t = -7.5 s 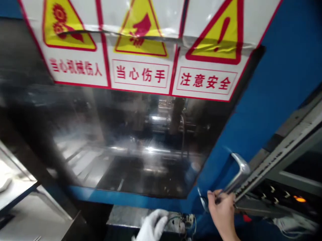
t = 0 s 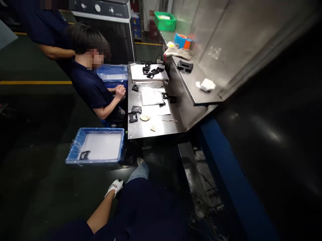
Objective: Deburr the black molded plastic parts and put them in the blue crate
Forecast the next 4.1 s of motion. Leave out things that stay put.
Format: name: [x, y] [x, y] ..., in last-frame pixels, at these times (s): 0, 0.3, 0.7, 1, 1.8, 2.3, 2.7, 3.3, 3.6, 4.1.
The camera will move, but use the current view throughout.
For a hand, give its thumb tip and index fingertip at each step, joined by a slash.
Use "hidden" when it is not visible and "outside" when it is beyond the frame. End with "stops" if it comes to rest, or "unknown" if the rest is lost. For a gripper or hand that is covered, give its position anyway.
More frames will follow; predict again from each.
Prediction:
black molded plastic part: hidden hidden [132, 122] [130, 112] [142, 108] [139, 108] [139, 108] [137, 108] [135, 106] [139, 110]
slim metal deburring knife: [170, 121] [170, 121] [168, 121] [168, 123] [163, 119] [152, 122] [152, 120] [158, 112] [149, 120] [160, 111]

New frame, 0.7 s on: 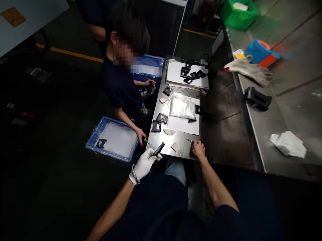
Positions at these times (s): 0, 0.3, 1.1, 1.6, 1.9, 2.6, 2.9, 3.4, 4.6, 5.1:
black molded plastic part: [158, 150] [162, 144] [179, 146] [175, 145] [175, 144] [176, 149] [172, 144] [176, 150] [166, 146] [167, 151]
slim metal deburring knife: [192, 142] [190, 144] [198, 160] [183, 158] [184, 156] [193, 147] [180, 156] [197, 149] [178, 162] [180, 154]
left hand: [156, 157]/[157, 158] [161, 149]/[160, 150] [179, 153]/[177, 153] [177, 155]/[175, 154] [175, 154]/[173, 155] [172, 159]/[168, 160] [172, 154]/[167, 154] [174, 159]/[172, 161] [175, 154]/[171, 136] [171, 161]/[174, 141]
right hand: [193, 147]/[193, 143] [192, 147]/[192, 145] [201, 161]/[197, 159] [180, 157]/[183, 161] [179, 153]/[183, 158] [187, 141]/[190, 147] [176, 153]/[180, 157] [188, 143]/[189, 146] [172, 158]/[174, 161] [176, 150]/[178, 153]

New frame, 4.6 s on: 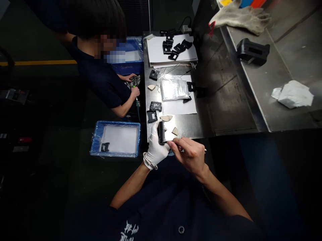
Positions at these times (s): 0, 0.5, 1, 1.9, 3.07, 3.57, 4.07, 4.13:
black molded plastic part: [162, 133] [164, 137] [163, 137] [163, 136] [163, 139] [173, 138] [171, 136] [171, 136]
slim metal deburring knife: [179, 145] [179, 137] [182, 134] [182, 139] [179, 145] [192, 142] [198, 142] [198, 142]
left hand: [173, 138]/[164, 121] [171, 146]/[168, 125] [167, 147]/[166, 127] [172, 142]/[165, 124] [164, 128]/[158, 127] [178, 142]/[169, 133] stops
right hand: [170, 144]/[173, 145] [172, 134]/[176, 137] [173, 131]/[177, 134] [171, 137]/[176, 140] [167, 148]/[167, 140] [180, 143]/[179, 138] [184, 140]/[181, 129] [184, 140]/[181, 129]

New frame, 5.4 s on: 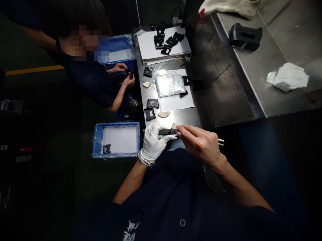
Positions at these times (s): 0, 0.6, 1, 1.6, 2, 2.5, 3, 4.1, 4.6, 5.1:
black molded plastic part: [168, 132] [168, 131] [167, 131] [168, 132] [170, 133] [169, 134] [171, 136] [171, 137] [170, 139] [171, 136]
slim metal deburring knife: [195, 137] [195, 136] [194, 137] [191, 134] [189, 135] [191, 136] [193, 136] [191, 139] [186, 145] [191, 144]
left hand: [176, 136]/[165, 129] [176, 135]/[165, 129] [175, 133]/[165, 128] [176, 133]/[165, 130] [159, 123]/[162, 131] [174, 131]/[168, 134] [179, 139]/[171, 135] [160, 129]/[169, 136] [167, 130]/[161, 139] [159, 131]/[168, 138]
right hand: [181, 134]/[177, 127] [180, 137]/[177, 128] [179, 137]/[177, 127] [180, 134]/[176, 129] [177, 134]/[176, 134] [179, 135]/[177, 134] [181, 135]/[179, 135] [178, 136]/[177, 136] [175, 140]/[174, 140] [178, 140]/[177, 139]

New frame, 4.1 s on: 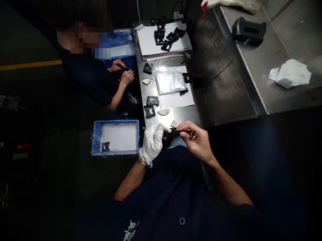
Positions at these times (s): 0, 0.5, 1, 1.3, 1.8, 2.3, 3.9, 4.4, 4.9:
black molded plastic part: [172, 134] [171, 136] [172, 132] [171, 133] [172, 132] [172, 134] [171, 134] [162, 132] [159, 133]
slim metal deburring knife: [192, 135] [187, 141] [192, 140] [191, 141] [191, 136] [187, 140] [197, 136] [190, 142] [186, 146]
left hand: [161, 125]/[170, 133] [167, 126]/[161, 136] [160, 127]/[168, 134] [178, 138]/[175, 136] [179, 138]/[173, 126] [182, 139]/[175, 124] [163, 126]/[167, 130] unknown
right hand: [179, 132]/[178, 132] [176, 136]/[175, 137] [179, 136]/[178, 135] [179, 137]/[178, 136] [187, 129]/[184, 129] [185, 130]/[182, 131] [187, 128]/[178, 130] [174, 144]/[170, 140] [168, 151]/[167, 147]

